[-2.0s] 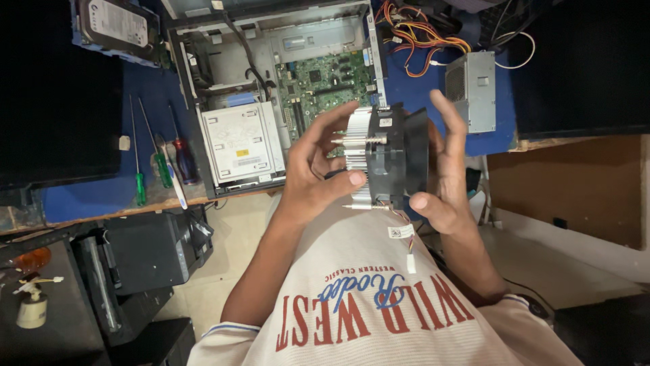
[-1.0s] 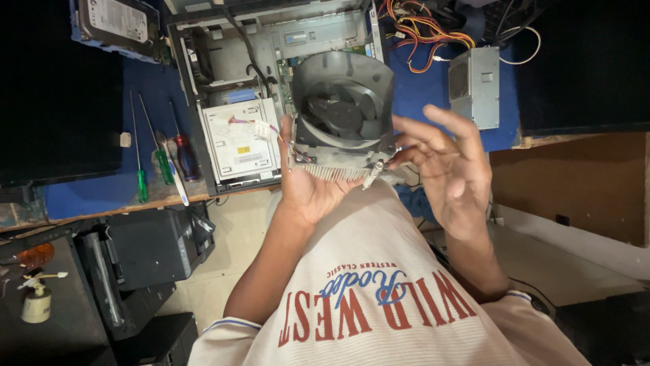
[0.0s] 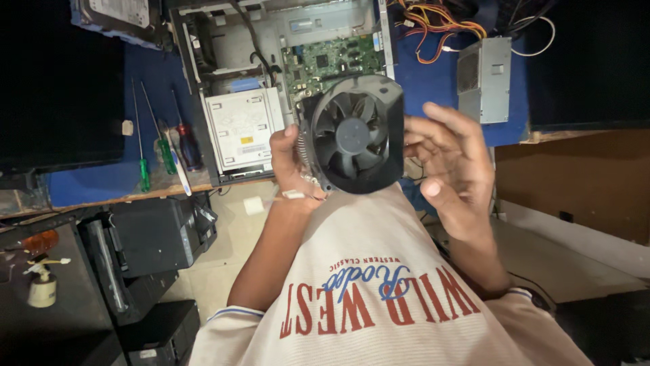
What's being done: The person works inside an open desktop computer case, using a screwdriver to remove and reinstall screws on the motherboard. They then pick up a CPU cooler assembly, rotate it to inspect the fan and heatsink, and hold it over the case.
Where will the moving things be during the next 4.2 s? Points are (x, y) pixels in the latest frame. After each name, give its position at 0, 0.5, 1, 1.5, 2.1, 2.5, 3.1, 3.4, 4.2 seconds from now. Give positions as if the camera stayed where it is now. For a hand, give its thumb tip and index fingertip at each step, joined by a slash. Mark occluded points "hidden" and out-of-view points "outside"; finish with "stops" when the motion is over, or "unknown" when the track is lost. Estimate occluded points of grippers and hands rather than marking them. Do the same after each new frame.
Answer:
CPU cooler with black fan and aluminium heatsink: (350, 135) (359, 131) (355, 120) (346, 118) (343, 115) (344, 122) (351, 127) (353, 129) (362, 140)
left hand: (292, 129)/(327, 111) (324, 143)/(348, 86) (311, 128)/(343, 115) (317, 124)/(338, 111) (324, 124)/(311, 91) (339, 146)/(301, 86) (393, 167)/(311, 120) (399, 156)/(318, 130) (402, 186)/(322, 124)
right hand: (427, 180)/(434, 109) (407, 172)/(412, 113) (374, 167)/(407, 143) (371, 161)/(402, 124) (385, 149)/(407, 102) (374, 172)/(411, 132) (395, 158)/(449, 113) (394, 155)/(441, 157) (410, 175)/(467, 193)

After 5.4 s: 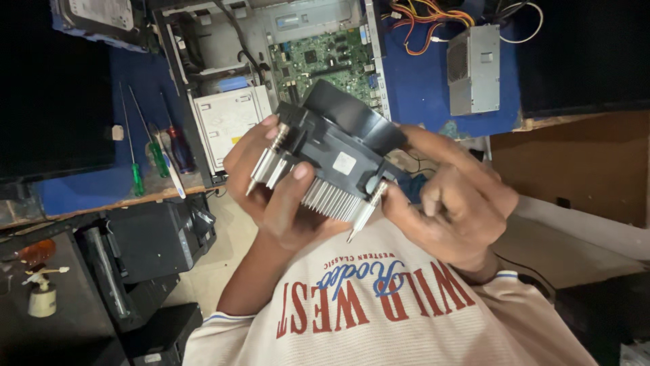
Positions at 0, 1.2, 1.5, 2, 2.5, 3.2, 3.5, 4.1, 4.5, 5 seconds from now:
CPU cooler with black fan and aluminium heatsink: (331, 155) (351, 159) (347, 163) (351, 163) (308, 119) (268, 174) (299, 143) (296, 140) (302, 144) (306, 146)
left hand: (378, 205)/(304, 169) (357, 223)/(379, 202) (353, 203)/(384, 210) (346, 233)/(325, 238) (320, 178)/(219, 83) (232, 158)/(251, 73) (258, 156)/(281, 76) (263, 160)/(273, 82) (266, 162)/(280, 83) (271, 164)/(283, 86)
right hand: (380, 181)/(431, 199) (403, 183)/(429, 124) (400, 183)/(431, 134) (397, 199)/(425, 133) (411, 173)/(416, 129) (404, 161)/(403, 131) (344, 185)/(350, 115) (494, 151)/(389, 157) (344, 192)/(329, 131) (379, 190)/(340, 136)

